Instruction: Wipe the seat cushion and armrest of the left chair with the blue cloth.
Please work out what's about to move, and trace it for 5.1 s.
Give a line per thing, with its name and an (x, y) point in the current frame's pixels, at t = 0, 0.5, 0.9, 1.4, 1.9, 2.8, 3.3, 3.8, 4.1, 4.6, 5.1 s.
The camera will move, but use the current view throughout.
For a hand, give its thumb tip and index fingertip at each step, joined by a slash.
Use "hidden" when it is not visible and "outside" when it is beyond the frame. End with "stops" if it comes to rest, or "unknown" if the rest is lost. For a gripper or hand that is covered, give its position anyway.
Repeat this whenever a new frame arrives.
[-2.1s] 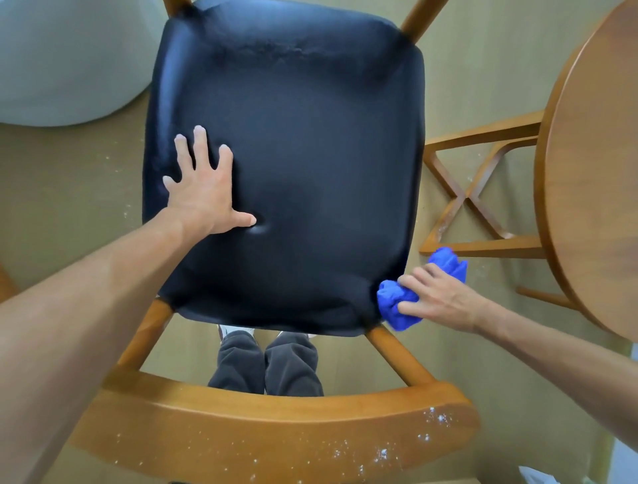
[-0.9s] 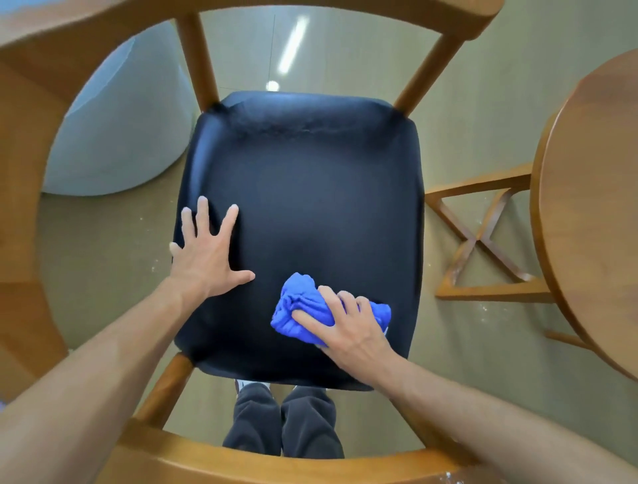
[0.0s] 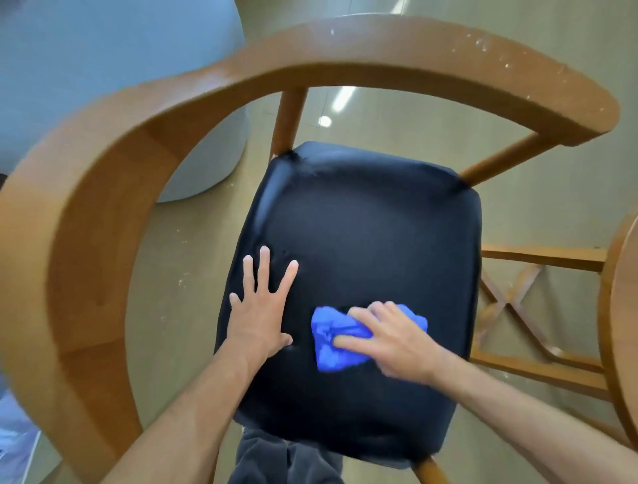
blue cleaning cloth: (361, 336) (327, 310) (332, 320) (301, 264) (306, 345) (354, 267) (347, 304) (346, 286) (322, 366) (302, 302) outside
left hand: (291, 336)/(291, 258) (274, 327)/(270, 260) (330, 355)/(368, 320) (297, 271)/(325, 240) (288, 380)/(322, 352) (344, 278)/(369, 259) (336, 340)/(362, 305) (339, 310)/(358, 284) (315, 375)/(346, 359) (309, 311)/(320, 274) outside/(390, 401)
right hand: (380, 341)/(343, 337) (332, 340)/(310, 304) (409, 303)/(412, 279) (402, 308)/(409, 282) (401, 309)/(409, 282) (400, 309)/(409, 281) (400, 310)/(409, 281) (401, 309)/(407, 283) (400, 316)/(410, 289) (400, 314)/(408, 280) outside/(419, 412)

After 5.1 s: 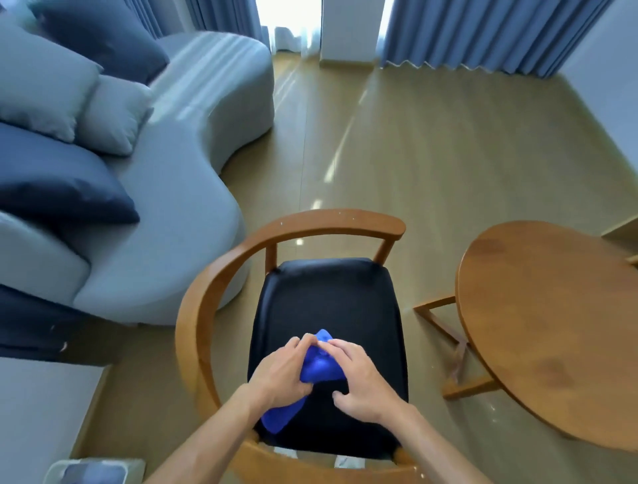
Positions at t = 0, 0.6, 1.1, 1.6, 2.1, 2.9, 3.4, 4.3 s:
blue cleaning cloth: (306, 375) (315, 383) (353, 353) (350, 302) (365, 307) (344, 327) (409, 293) (347, 300)
left hand: (308, 380)/(314, 346) (330, 392)/(340, 344) (349, 352)/(356, 304) (283, 277)/(279, 258) (317, 267)/(329, 258) (319, 246)/(362, 241) (453, 199)/(372, 194) (304, 135)/(321, 143)
right hand: (337, 391)/(319, 342) (345, 405)/(337, 337) (374, 369)/(363, 308) (390, 328)/(387, 273) (375, 348)/(382, 291) (388, 246)/(385, 241) (413, 113)/(421, 106) (449, 148)/(425, 147)

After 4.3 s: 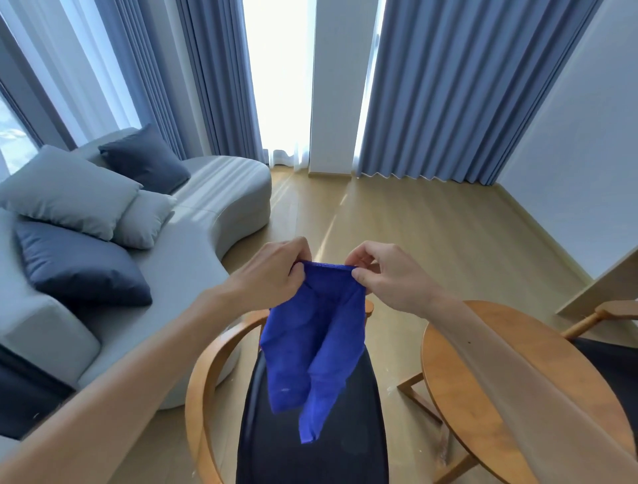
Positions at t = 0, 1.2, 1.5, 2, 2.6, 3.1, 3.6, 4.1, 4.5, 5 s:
blue cleaning cloth: (314, 337) (333, 295) (355, 290) (384, 261) (369, 289) (330, 282) (325, 331) (312, 321) (320, 310) (307, 298)
left hand: (295, 262)/(302, 266) (302, 189)/(322, 197) (318, 275)/(328, 260) (360, 344)/(362, 331) (261, 249)/(268, 256) (273, 188)/(294, 192) (320, 214)/(337, 226) (309, 219)/(326, 229) (303, 202)/(323, 213) (294, 190)/(312, 192)
right hand: (355, 268)/(345, 268) (392, 191)/(384, 201) (379, 171)/(366, 178) (434, 103)/(417, 106) (553, 207)/(540, 207) (481, 307)/(469, 308) (319, 266)/(328, 258) (335, 258)/(334, 252) (347, 281)/(338, 280) (315, 287)/(324, 287)

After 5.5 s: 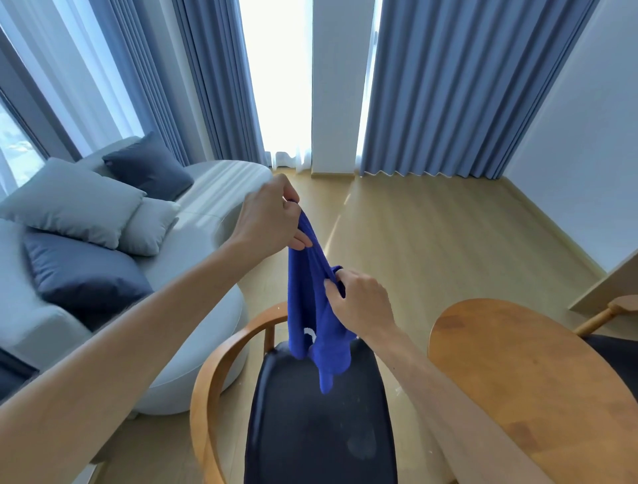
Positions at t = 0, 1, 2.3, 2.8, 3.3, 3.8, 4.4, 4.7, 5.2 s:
blue cleaning cloth: (316, 304) (310, 299) (299, 298) (302, 307) (304, 300) (282, 298) (272, 290) (288, 290) (290, 284)
left hand: (281, 204)/(296, 202) (264, 190)/(275, 192) (242, 186)/(252, 189) (236, 190)/(255, 198) (224, 187)/(244, 199) (216, 185)/(240, 197) (223, 176)/(245, 187) (254, 188)/(275, 197) (263, 173)/(287, 173)
right hand: (329, 278)/(338, 290) (337, 303)/(341, 304) (359, 331)/(351, 324) (361, 317)/(356, 311) (396, 320)/(377, 310) (379, 326)/(367, 335) (315, 335)/(308, 333) (289, 321)/(305, 315) (301, 335)/(317, 328)

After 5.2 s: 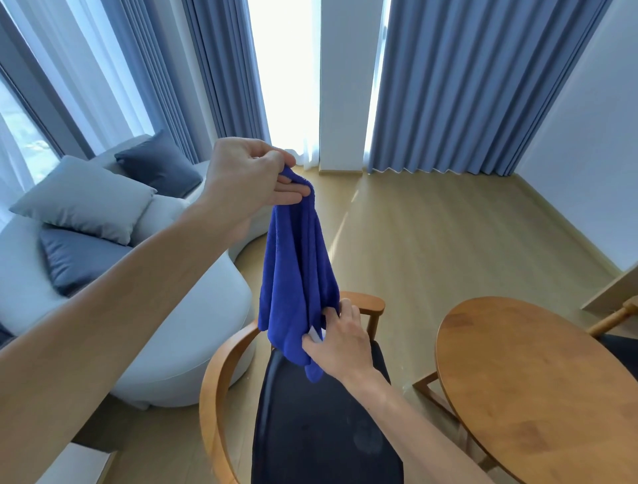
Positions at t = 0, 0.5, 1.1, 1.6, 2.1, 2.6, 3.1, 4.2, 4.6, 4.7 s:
blue cleaning cloth: (297, 277) (304, 273) (295, 288) (317, 293) (322, 297) (322, 290) (326, 309) (332, 308) stops
left hand: (271, 167)/(294, 167) (270, 158)/(295, 154) (199, 165)/(215, 175) (212, 221)/(226, 223) (209, 213)/(240, 226) (200, 228)/(215, 233) (192, 236)/(208, 247) (207, 258)/(225, 269) (234, 280)/(217, 279) (235, 272)/(214, 271)
right hand: (308, 328)/(323, 322) (323, 310)/(330, 316) (379, 302)/(364, 292) (407, 294)/(391, 287) (425, 281)/(411, 280) (429, 281)/(418, 281) (426, 283)/(419, 286) (443, 268)/(428, 267) (449, 256)/(438, 258) (446, 258)/(437, 260)

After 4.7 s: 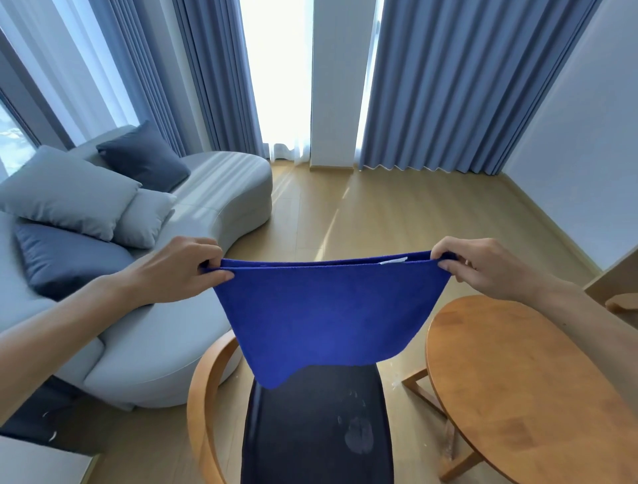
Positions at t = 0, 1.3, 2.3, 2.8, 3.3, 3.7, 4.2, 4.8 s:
blue cleaning cloth: (327, 312) (327, 363) (354, 338) (362, 337) (340, 305) (337, 338) (383, 322) (355, 311)
left hand: (226, 275)/(203, 275) (302, 300)/(300, 316) (307, 329)/(309, 299) (321, 321)/(327, 292) (314, 269)/(320, 262) (355, 284)/(372, 276) (331, 325)/(348, 311) (312, 288)/(310, 294)
right hand: (443, 261)/(435, 263) (371, 305)/(368, 307) (371, 285)/(366, 283) (399, 283)/(393, 282) (406, 275)/(390, 258) (346, 298)/(337, 240) (370, 274)/(369, 271) (436, 288)/(419, 279)

